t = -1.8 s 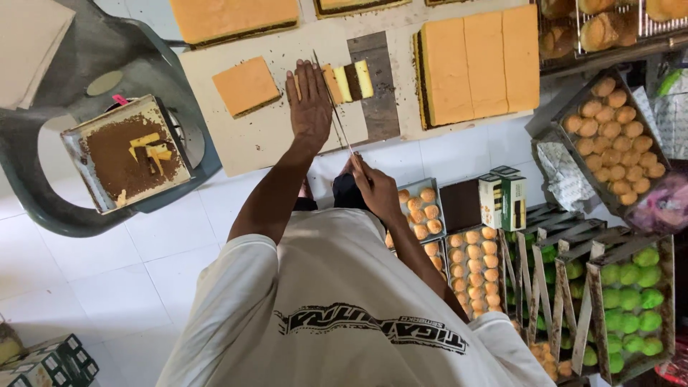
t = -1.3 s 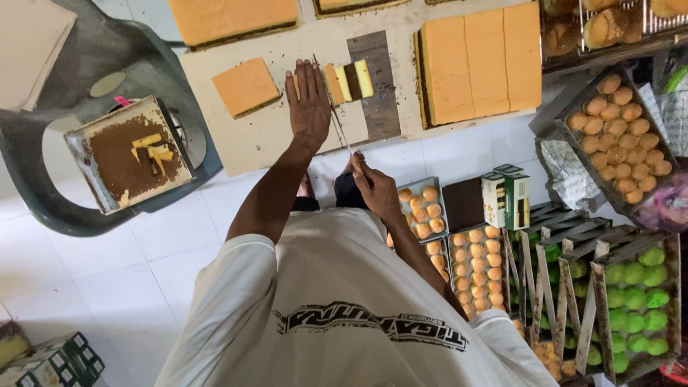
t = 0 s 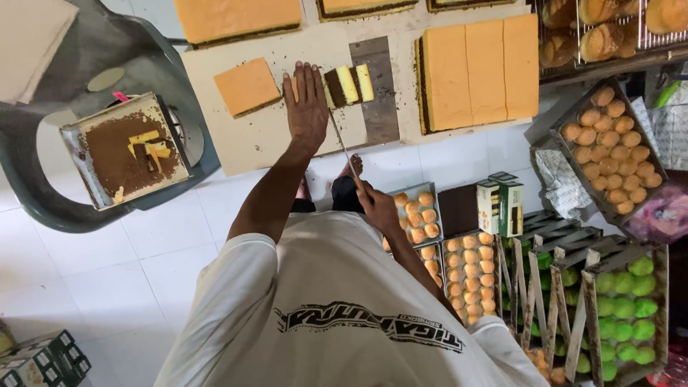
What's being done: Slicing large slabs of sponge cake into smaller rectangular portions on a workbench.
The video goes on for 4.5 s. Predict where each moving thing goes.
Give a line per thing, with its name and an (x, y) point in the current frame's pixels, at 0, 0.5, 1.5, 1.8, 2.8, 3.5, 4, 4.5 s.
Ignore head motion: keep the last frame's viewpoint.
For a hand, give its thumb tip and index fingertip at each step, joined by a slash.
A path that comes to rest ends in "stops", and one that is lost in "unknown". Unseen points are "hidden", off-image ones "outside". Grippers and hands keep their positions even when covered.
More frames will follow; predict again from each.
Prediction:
long knife with wooden handle: (343, 146) (376, 157) (328, 142) (329, 144) (226, 158) (140, 197) (172, 198) (205, 177)
square metal tray with cake scraps: (125, 151) (125, 151) (125, 151) (125, 151) (141, 153) (93, 179) (83, 182) (72, 186)
left hand: (313, 107)/(313, 68) (318, 101)/(318, 67) (310, 133)/(296, 86) (308, 126)/(301, 85) (184, 170)/(195, 176) (163, 211)/(155, 202) (142, 213)/(138, 205) (139, 214)/(133, 207)
right hand: (359, 191)/(358, 178) (390, 205)/(395, 203) (346, 200)/(349, 176) (346, 202)/(349, 177) (291, 200)/(291, 183) (212, 204)/(195, 183) (239, 197)/(223, 180) (270, 202)/(270, 182)

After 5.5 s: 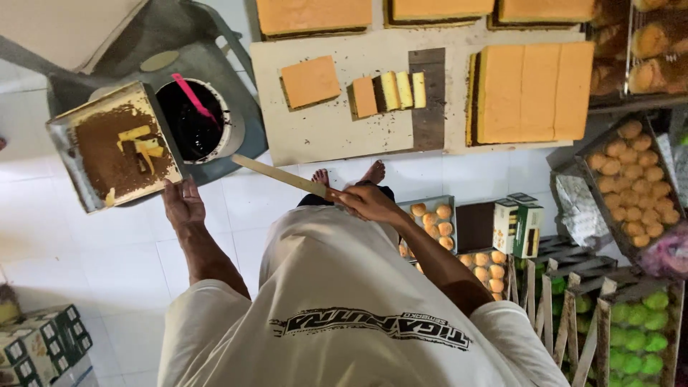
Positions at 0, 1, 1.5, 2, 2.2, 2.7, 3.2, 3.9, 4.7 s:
long knife with wooden handle: (292, 180) (412, 129) (387, 129) (363, 138) (361, 139) (362, 138) (361, 138) (358, 116) (356, 112)
square metal tray with cake scraps: (116, 147) (168, 130) stops
left hand: (165, 182)/(168, 176) (192, 174)/(177, 179) (365, 143)/(348, 95) (351, 135)/(340, 85) (353, 133)/(342, 83) (344, 109)/(341, 76) (353, 111)/(341, 76) (342, 111)/(338, 77) (336, 112)/(340, 80)
right hand: (342, 196)/(345, 209) (395, 189)/(401, 185) (386, 191)/(395, 168) (369, 198)/(374, 173) (368, 198)/(374, 174) (370, 196)/(375, 175) (369, 194)/(375, 173) (368, 171)/(371, 152) (369, 162)/(372, 146)

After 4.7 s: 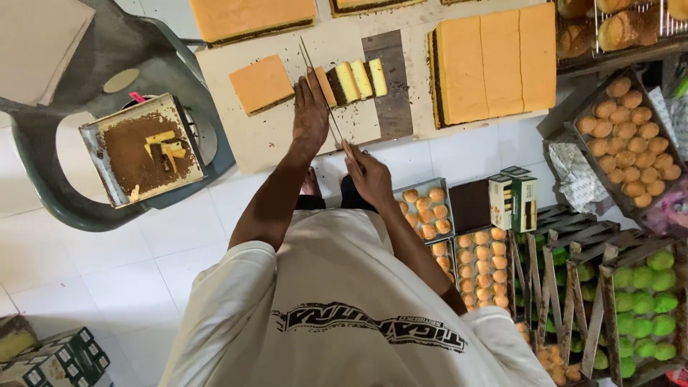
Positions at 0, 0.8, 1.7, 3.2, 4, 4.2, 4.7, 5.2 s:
long knife with wooden handle: (328, 110) (333, 126) (329, 119) (402, 128) (410, 95) stops
small layered sponge cake block: (317, 89) (314, 95) (316, 92) (315, 93) (308, 102) (308, 102) (308, 102) (318, 93)
left hand: (312, 110)/(311, 77) (310, 110)/(312, 78) (312, 111)/(310, 82) (338, 124)/(298, 86) (273, 148)/(253, 125) (271, 142)/(240, 115) (303, 132)/(275, 115) (338, 122)/(325, 101)
right hand: (348, 159)/(349, 142) (350, 175)/(351, 159) (343, 161)/(341, 146) (399, 186)/(410, 182) (402, 148)/(416, 141) (404, 146)/(417, 137) (381, 144)/(396, 128) (372, 139)/(384, 122)

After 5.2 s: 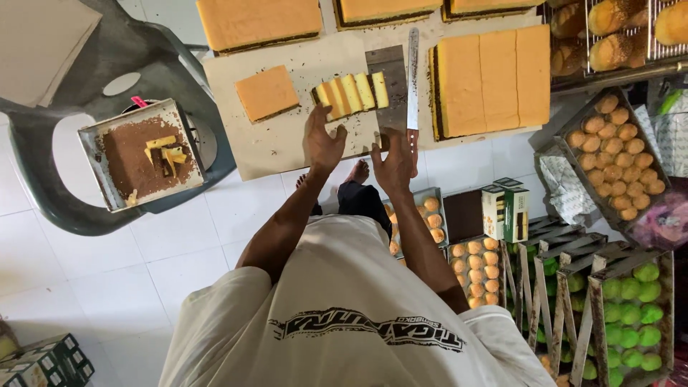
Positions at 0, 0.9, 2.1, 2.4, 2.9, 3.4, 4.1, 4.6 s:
long knife with wooden handle: (413, 102) (413, 102) (307, 131) stops
left hand: (342, 128)/(330, 107) (296, 132)/(249, 61) (307, 130)/(279, 73) stops
right hand: (375, 145)/(387, 129) (407, 158)/(423, 144) (329, 193)/(332, 169) stops

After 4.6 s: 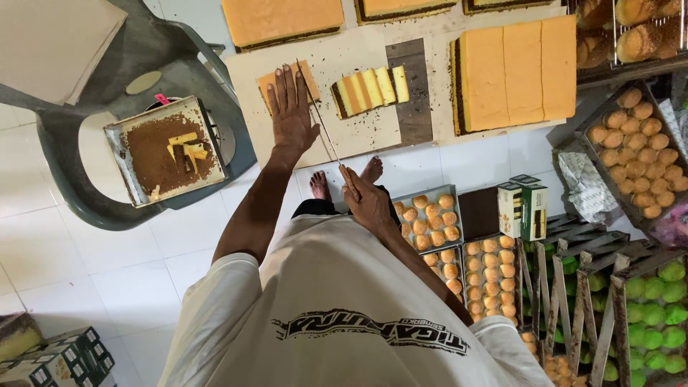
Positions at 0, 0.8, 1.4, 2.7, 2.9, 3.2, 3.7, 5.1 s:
long knife with wooden handle: (326, 129) (329, 130) (320, 115) (323, 125) (323, 123) (320, 117) (346, 160) (331, 141)
small layered sponge cake block: (288, 88) (288, 88) (288, 88) (288, 88) (288, 88) (288, 88) (288, 88) (286, 107)
left hand: (319, 124)/(295, 72) (317, 108)/(293, 61) (316, 108)/(292, 61) (311, 99)/(293, 60) (307, 100)/(291, 59) (309, 101)/(291, 61) (321, 122)/(283, 65) (279, 102)/(259, 96)
right hand: (347, 190)/(350, 166) (346, 187)/(347, 166) (337, 165)/(338, 145) (341, 173)/(342, 156) (342, 174)/(342, 155) (339, 167)/(340, 153) (371, 213)/(370, 199) (351, 189)/(352, 169)

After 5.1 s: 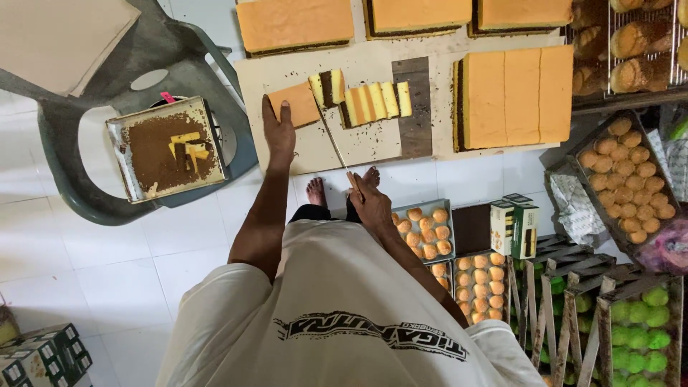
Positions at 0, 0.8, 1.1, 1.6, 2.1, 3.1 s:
long knife with wooden handle: (334, 143) (325, 141) (321, 142) (322, 145) (322, 143) (317, 128)
left hand: (285, 101)/(265, 94) (300, 98)/(270, 92) (301, 95)/(275, 89) (301, 95)/(276, 88) (301, 94)/(276, 89) (306, 111)/(287, 74)
right hand: (352, 191)/(354, 171) (342, 201)/(344, 180) (338, 201)/(343, 180) (340, 201)/(344, 179) (339, 200)/(343, 179) (335, 190)/(339, 169)

